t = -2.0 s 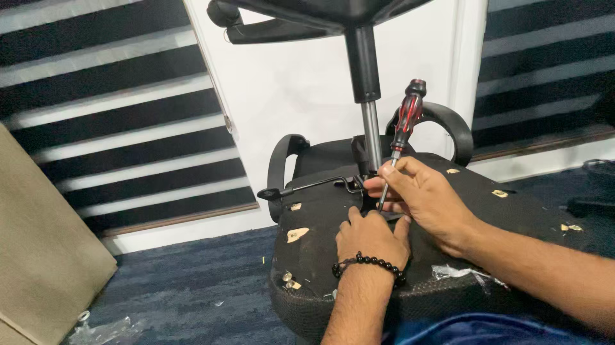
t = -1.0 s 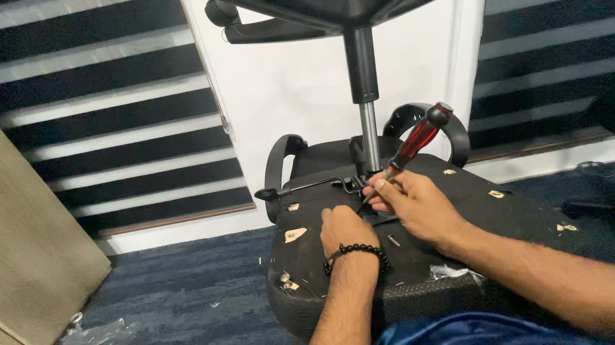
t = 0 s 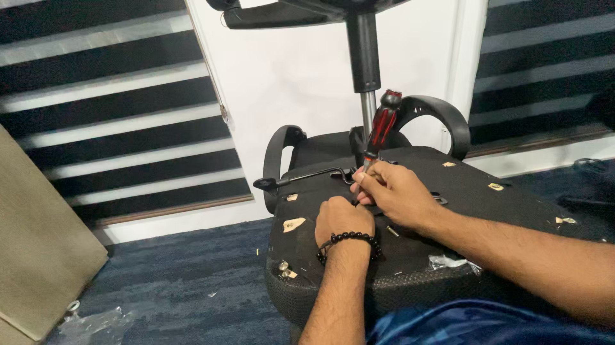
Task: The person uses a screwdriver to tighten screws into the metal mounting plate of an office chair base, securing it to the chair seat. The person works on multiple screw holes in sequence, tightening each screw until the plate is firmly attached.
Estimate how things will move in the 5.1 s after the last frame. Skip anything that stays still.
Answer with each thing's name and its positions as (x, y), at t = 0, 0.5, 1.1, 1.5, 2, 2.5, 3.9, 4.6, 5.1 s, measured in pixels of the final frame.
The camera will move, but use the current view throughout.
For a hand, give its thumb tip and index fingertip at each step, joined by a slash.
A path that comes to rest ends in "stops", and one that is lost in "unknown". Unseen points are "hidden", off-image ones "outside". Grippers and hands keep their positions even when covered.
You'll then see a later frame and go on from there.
red and black screwdriver: (374, 147) (370, 148) (362, 150) (364, 147) (349, 147) (340, 148) (347, 146) (348, 147) (352, 149)
right hand: (358, 175)/(361, 188) (356, 177)/(357, 191) (354, 181)/(352, 185) (356, 181)/(348, 184) (348, 184)/(350, 188) (350, 184)/(344, 180) (349, 185)/(347, 192) (349, 186)/(344, 186) (349, 182)/(339, 179)

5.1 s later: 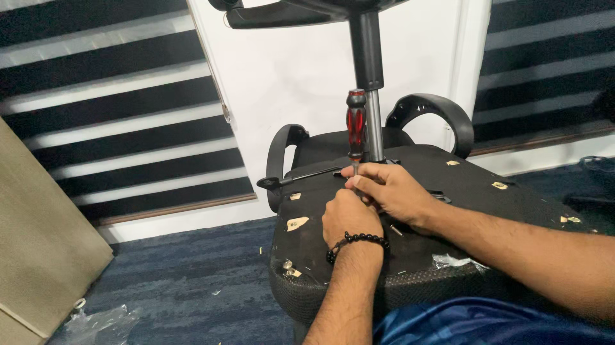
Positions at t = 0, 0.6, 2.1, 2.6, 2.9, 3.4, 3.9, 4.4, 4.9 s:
red and black screwdriver: (356, 147) (354, 147) (348, 147) (351, 147) (343, 149) (350, 147) (341, 149) (344, 148) (348, 149)
left hand: (371, 200)/(356, 207) (366, 195)/(357, 205) (365, 195)/(364, 204) (362, 192)/(361, 203) (371, 202)/(358, 202) (359, 193)/(357, 200) (360, 192)/(356, 198) (358, 190)/(356, 202) (371, 201)/(359, 206)

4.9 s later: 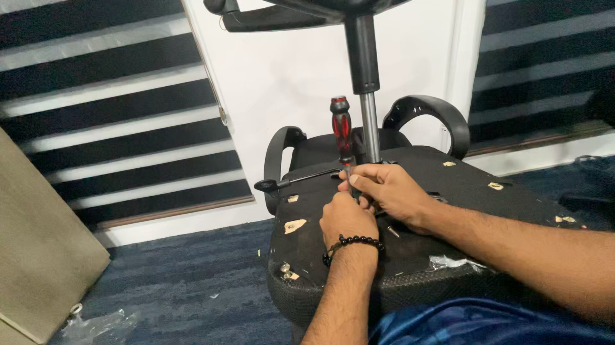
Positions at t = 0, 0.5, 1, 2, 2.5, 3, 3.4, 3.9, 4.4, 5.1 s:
left hand: (369, 203)/(357, 209) (356, 199)/(351, 203) (359, 198)/(356, 204) (369, 202)/(358, 204) (370, 206)/(359, 204) (367, 206)/(358, 204) (368, 202)/(358, 207) (365, 207)/(358, 205) (360, 202)/(359, 204) (359, 201)/(358, 207)

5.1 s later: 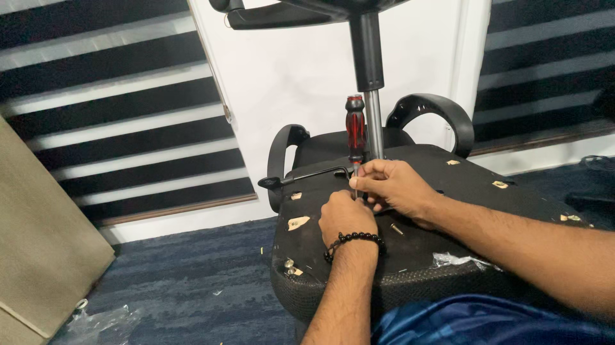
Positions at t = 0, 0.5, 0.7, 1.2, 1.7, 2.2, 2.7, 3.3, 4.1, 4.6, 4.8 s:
left hand: (361, 199)/(360, 205) (372, 203)/(360, 204) (365, 203)/(358, 204) (375, 206)/(364, 208) (371, 202)/(364, 208) (362, 199)/(359, 205) (363, 199)/(359, 205) (366, 203)/(364, 205) (370, 208)/(361, 208) stops

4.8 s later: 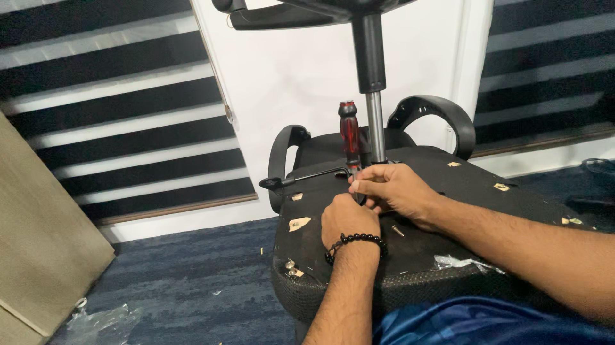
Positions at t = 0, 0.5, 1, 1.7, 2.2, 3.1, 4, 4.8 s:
left hand: (375, 208)/(361, 211) (373, 206)/(364, 211) (370, 206)/(362, 213) (370, 208)/(368, 210) (366, 201)/(368, 208) (368, 204)/(365, 209) (366, 205)/(359, 209) (363, 203)/(352, 207)
right hand: (356, 186)/(354, 188) (355, 185)/(351, 187) (356, 185)/(350, 184) (356, 183)/(351, 185) (354, 186)/(355, 182) (357, 185)/(358, 184) (354, 186)/(358, 188) (355, 158)/(346, 164)

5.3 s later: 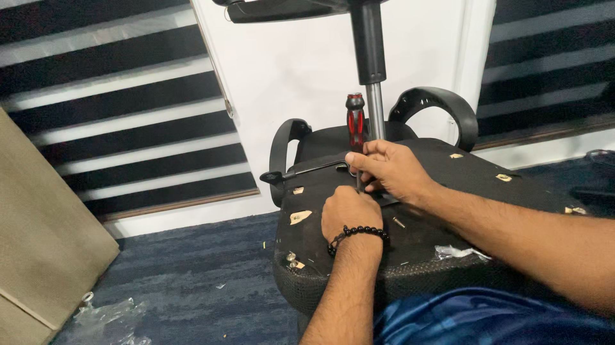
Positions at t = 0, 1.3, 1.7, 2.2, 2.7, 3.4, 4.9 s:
red and black screwdriver: (357, 146) (353, 146) (352, 145) (356, 144) (360, 144) (354, 144) (374, 131)
right hand: (351, 157)/(354, 159) (354, 162)/(353, 156) (356, 152)/(346, 162) (351, 155)/(353, 155) (361, 149)/(349, 156) (351, 154)/(349, 157) (372, 136)/(370, 136)

